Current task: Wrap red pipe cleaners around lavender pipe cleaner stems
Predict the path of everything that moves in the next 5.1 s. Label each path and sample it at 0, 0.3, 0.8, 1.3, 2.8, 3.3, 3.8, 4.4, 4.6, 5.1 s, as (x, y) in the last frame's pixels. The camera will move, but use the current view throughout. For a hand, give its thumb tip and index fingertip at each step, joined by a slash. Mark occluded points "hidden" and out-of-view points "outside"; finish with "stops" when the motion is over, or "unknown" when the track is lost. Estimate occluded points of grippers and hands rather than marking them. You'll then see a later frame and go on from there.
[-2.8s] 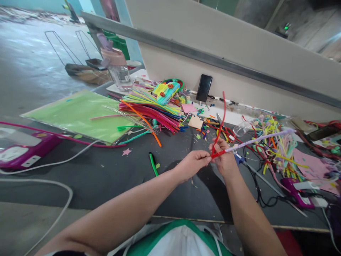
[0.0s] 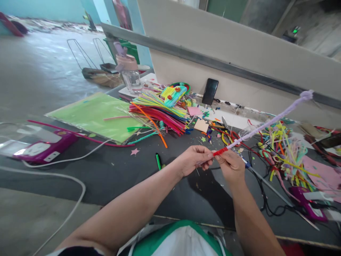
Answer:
lavender pipe cleaner stems: (256, 131) (241, 137) (254, 139) (251, 128) (237, 129) (237, 128) (234, 136) (211, 134) (229, 130) (298, 59)
red pipe cleaner: (220, 152) (218, 150) (224, 150) (222, 150) (224, 148) (221, 147) (225, 148) (209, 157) (228, 148) (285, 78)
left hand: (214, 155)/(211, 159) (211, 154)/(211, 157) (211, 160)/(215, 158) (215, 154)/(213, 161) (217, 156)/(218, 160) (213, 157)/(214, 161) (213, 152)/(216, 153) (213, 156)/(215, 160) (210, 148)/(216, 148) (205, 144)/(209, 142)
right hand: (217, 156)/(212, 158) (214, 155)/(212, 160) (216, 153)/(216, 161) (218, 155)/(215, 159) (220, 153)/(216, 152) (216, 154)/(213, 157) (221, 154)/(216, 156) (208, 167)/(205, 168) (228, 155)/(224, 157) (274, 90)/(263, 98)

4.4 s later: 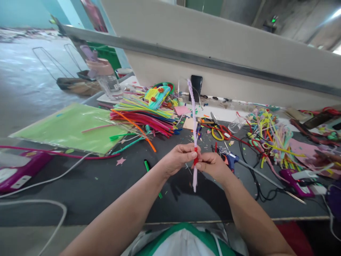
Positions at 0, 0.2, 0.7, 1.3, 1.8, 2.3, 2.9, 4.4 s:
lavender pipe cleaner stems: (194, 132) (212, 125) (263, 44) (193, 144) (187, 136) (185, 129) (188, 130) (189, 129)
red pipe cleaner: (196, 155) (213, 143) (254, 66) (193, 146) (188, 149) (186, 145) (187, 145) (190, 145)
red pipe cleaner: hidden hidden (221, 120) (171, 196) (171, 194) (180, 187) (188, 185) (198, 191)
left hand: (198, 154)/(201, 158) (195, 146)/(202, 145) (191, 142)/(195, 140) (184, 146)/(190, 143) (191, 148)/(191, 152) (192, 146)/(184, 150) (192, 146)/(186, 151) (192, 146)/(191, 150)
right hand: (196, 166)/(193, 166) (213, 150)/(210, 153) (246, 80)/(238, 89) (196, 155)/(194, 159) (190, 159)/(187, 165) (187, 156)/(187, 160) (187, 156)/(189, 161) (189, 156)/(187, 158)

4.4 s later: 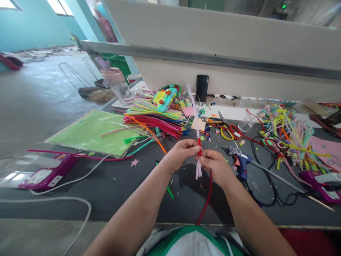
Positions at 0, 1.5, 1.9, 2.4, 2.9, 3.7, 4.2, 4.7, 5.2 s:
lavender pipe cleaner stems: (197, 131) (200, 137) (201, 132) (202, 127) (201, 130) (194, 130) (201, 136) (209, 141) (204, 137)
red pipe cleaner: (199, 146) (200, 149) (200, 147) (201, 144) (202, 145) (197, 141) (201, 146) (206, 151) (201, 146)
red pipe cleaner: (209, 193) (211, 196) (208, 194) (207, 192) (206, 193) (213, 195) (223, 199) (212, 202) (187, 201)
left hand: (202, 148)/(200, 152) (202, 150)/(199, 156) (203, 149)/(197, 155) (201, 148)/(197, 152) (203, 152)/(202, 154) (201, 146)/(195, 151) (203, 154)/(200, 155) (207, 161)/(202, 161) (196, 155)/(199, 156)
right hand: (199, 158)/(197, 160) (202, 161)/(203, 160) (200, 158)/(204, 159) (199, 157)/(201, 157) (202, 157)/(203, 159) (203, 153)/(200, 149) (241, 188)/(237, 185) (204, 152)/(206, 152) (202, 141)/(203, 144)

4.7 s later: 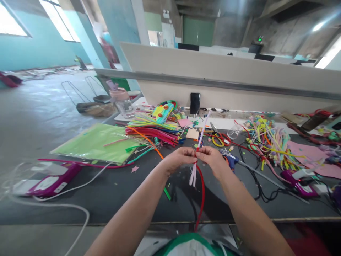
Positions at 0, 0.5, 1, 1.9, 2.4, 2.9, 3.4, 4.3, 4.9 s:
lavender pipe cleaner stems: (200, 144) (195, 141) (192, 137) (193, 137) (194, 133) (191, 134) (194, 138) (193, 136) (197, 137)
red pipe cleaner: (198, 151) (193, 148) (191, 147) (192, 150) (193, 149) (191, 146) (192, 149) stops
red pipe cleaner: (203, 192) (183, 192) (173, 182) (165, 186) (176, 186) (174, 187) (171, 187) (175, 188) (174, 188)
left hand: (198, 159)/(195, 160) (190, 154)/(192, 156) (191, 157)/(187, 160) (191, 157)/(191, 161) (193, 156)/(192, 159) stops
right hand: (196, 153)/(197, 153) (194, 144)/(195, 147) (190, 148)/(191, 148) (191, 149)/(191, 150) (192, 149)/(191, 148) (190, 151)/(190, 149) (190, 150)/(190, 150) (192, 149)/(189, 147) (191, 151)/(194, 152)

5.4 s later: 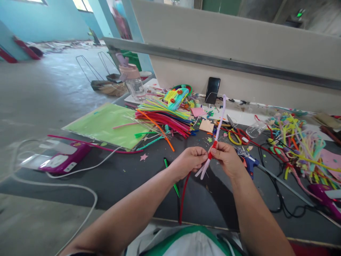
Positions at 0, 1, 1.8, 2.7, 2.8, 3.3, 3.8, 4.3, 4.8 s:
lavender pipe cleaner stems: (217, 136) (210, 131) (218, 131) (211, 132) (207, 131) (209, 130) (212, 130) (211, 134) (211, 136)
red pipe cleaner: (213, 149) (209, 147) (212, 151) (209, 146) (207, 145) (208, 144) (209, 146) (209, 145) (210, 148)
right hand: (210, 151)/(211, 153) (214, 146)/(209, 145) (209, 151)/(210, 154) (208, 149)/(206, 147) (207, 150)/(205, 146) (205, 151)/(207, 150) (207, 153)/(205, 151) (206, 149)/(209, 149) (208, 150)/(210, 153)

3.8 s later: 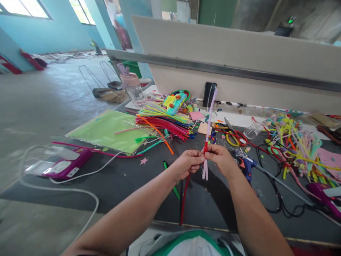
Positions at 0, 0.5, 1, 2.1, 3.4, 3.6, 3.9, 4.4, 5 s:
lavender pipe cleaner stems: (208, 132) (208, 136) (207, 138) (205, 138) (209, 137) (210, 135) (211, 133) (205, 132) (211, 139)
red pipe cleaner: (184, 193) (183, 191) (178, 188) (181, 188) (180, 188) (180, 189) (180, 187) (178, 188) (183, 189)
right hand: (204, 154)/(202, 153) (203, 151)/(206, 151) (205, 151)/(207, 155) (206, 148)/(204, 150) (204, 154)/(207, 157) (205, 154)/(205, 156) (206, 152)/(202, 152) (205, 148)/(204, 147) (208, 148)/(208, 151)

